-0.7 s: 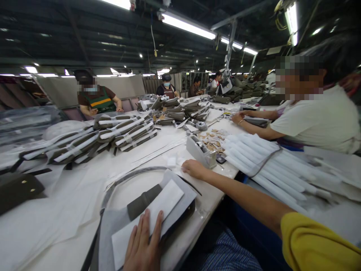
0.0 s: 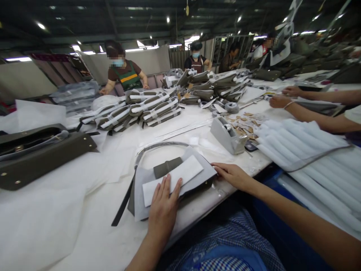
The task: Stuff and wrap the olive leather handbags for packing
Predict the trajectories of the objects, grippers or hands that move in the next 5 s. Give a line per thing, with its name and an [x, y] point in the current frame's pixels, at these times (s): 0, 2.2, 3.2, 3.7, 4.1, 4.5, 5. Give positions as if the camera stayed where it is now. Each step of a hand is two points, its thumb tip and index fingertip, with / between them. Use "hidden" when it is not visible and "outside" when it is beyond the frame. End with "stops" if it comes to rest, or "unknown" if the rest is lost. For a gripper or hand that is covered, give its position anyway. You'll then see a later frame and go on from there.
olive leather handbag with white foam padding: [171, 181] [173, 180] [171, 179] [170, 180] [172, 180] [172, 180] [158, 184]
left hand: [172, 196]/[179, 181] [171, 192]/[181, 179] [171, 191]/[179, 180] [180, 195]/[183, 180] [182, 195]/[189, 179] [181, 195]/[190, 180] [171, 197]/[172, 181]
right hand: [214, 168]/[207, 167] [227, 214]/[214, 208] unknown

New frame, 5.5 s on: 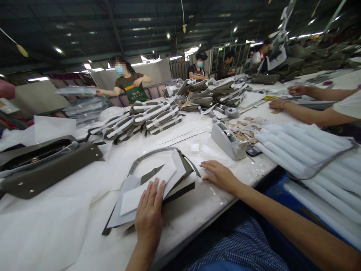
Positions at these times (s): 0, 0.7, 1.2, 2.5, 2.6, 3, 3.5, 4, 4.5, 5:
olive leather handbag with white foam padding: [153, 190] [150, 182] [149, 183] [148, 182] [148, 182] [148, 182] [148, 181] [148, 181] [146, 182] [146, 183]
bunch of thin translucent wrapping strips: [208, 151] [197, 167] [197, 176] [198, 139] [199, 139] [199, 145] [203, 150] [208, 152] [204, 146] [208, 153]
left hand: [159, 201]/[163, 183] [151, 194]/[148, 176] stops
right hand: [202, 177]/[200, 168] [204, 172]/[201, 172] [202, 168]/[198, 163] [192, 162]/[189, 151] [193, 164]/[190, 156] [200, 153]/[199, 153] [215, 157]/[212, 165] [193, 153]/[193, 147] [201, 143]/[200, 144] [200, 120]/[198, 124]

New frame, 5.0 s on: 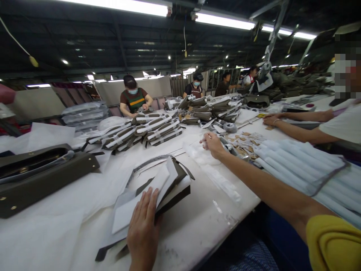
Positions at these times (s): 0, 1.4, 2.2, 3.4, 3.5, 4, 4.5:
olive leather handbag with white foam padding: [149, 199] [147, 199] [148, 197] [150, 192] [150, 193] [152, 196] [160, 195]
single translucent wrapping strip: hidden hidden [202, 200] [190, 206] [190, 208] [212, 238] [212, 238]
left hand: [152, 213]/[156, 191] [151, 209]/[149, 189] [151, 207]/[146, 188] [152, 209]/[148, 188] [152, 209]/[149, 188] [154, 211]/[153, 189] [163, 212]/[168, 192]
right hand: [204, 134]/[201, 137] [206, 197]/[198, 185] [184, 176]/[184, 170] [196, 227]/[195, 217] [194, 221]/[195, 220] [212, 218]/[208, 205] [192, 223]/[182, 204]

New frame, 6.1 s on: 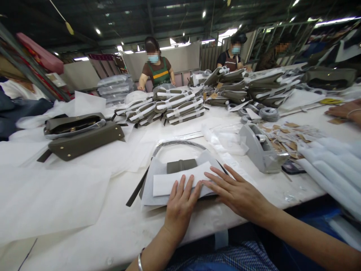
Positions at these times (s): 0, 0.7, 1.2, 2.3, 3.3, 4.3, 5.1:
single translucent wrapping strip: [220, 228] [220, 228] [217, 223] [194, 144] [201, 162] [199, 173] [210, 181]
left hand: [193, 195]/[201, 182] [201, 199]/[206, 183] [203, 198]/[205, 182] [203, 198]/[206, 183] [201, 199]/[206, 183] [201, 199]/[205, 182] [203, 201]/[211, 184]
right hand: [219, 192]/[207, 186] [202, 159]/[201, 160] [191, 159]/[196, 153] [193, 138]/[196, 139] [210, 161]/[204, 161] [212, 176]/[203, 176] [230, 219]/[220, 206]

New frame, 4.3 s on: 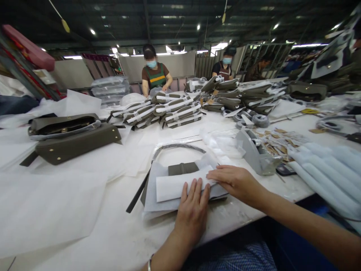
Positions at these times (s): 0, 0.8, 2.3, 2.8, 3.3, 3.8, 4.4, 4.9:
single translucent wrapping strip: [208, 175] [211, 183] [217, 198] [225, 228] [218, 199] [209, 180] [206, 180] [210, 180]
left hand: [204, 203]/[209, 186] [207, 205]/[215, 188] [208, 204]/[217, 189] [209, 205]/[217, 190] [209, 205]/[216, 192] [209, 205]/[214, 194] [208, 204]/[213, 191] [207, 204]/[213, 191]
right hand: [217, 179]/[207, 179] [234, 223]/[225, 210] [235, 222]/[223, 220] [241, 234]/[228, 232] [230, 201]/[219, 201] [212, 185]/[214, 186] [211, 184]/[212, 184] [217, 184]/[214, 182]

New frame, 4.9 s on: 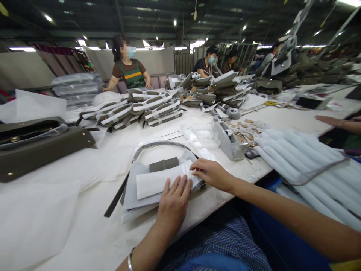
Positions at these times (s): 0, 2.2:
right hand: [194, 174]/[191, 173] [260, 143]/[262, 149]

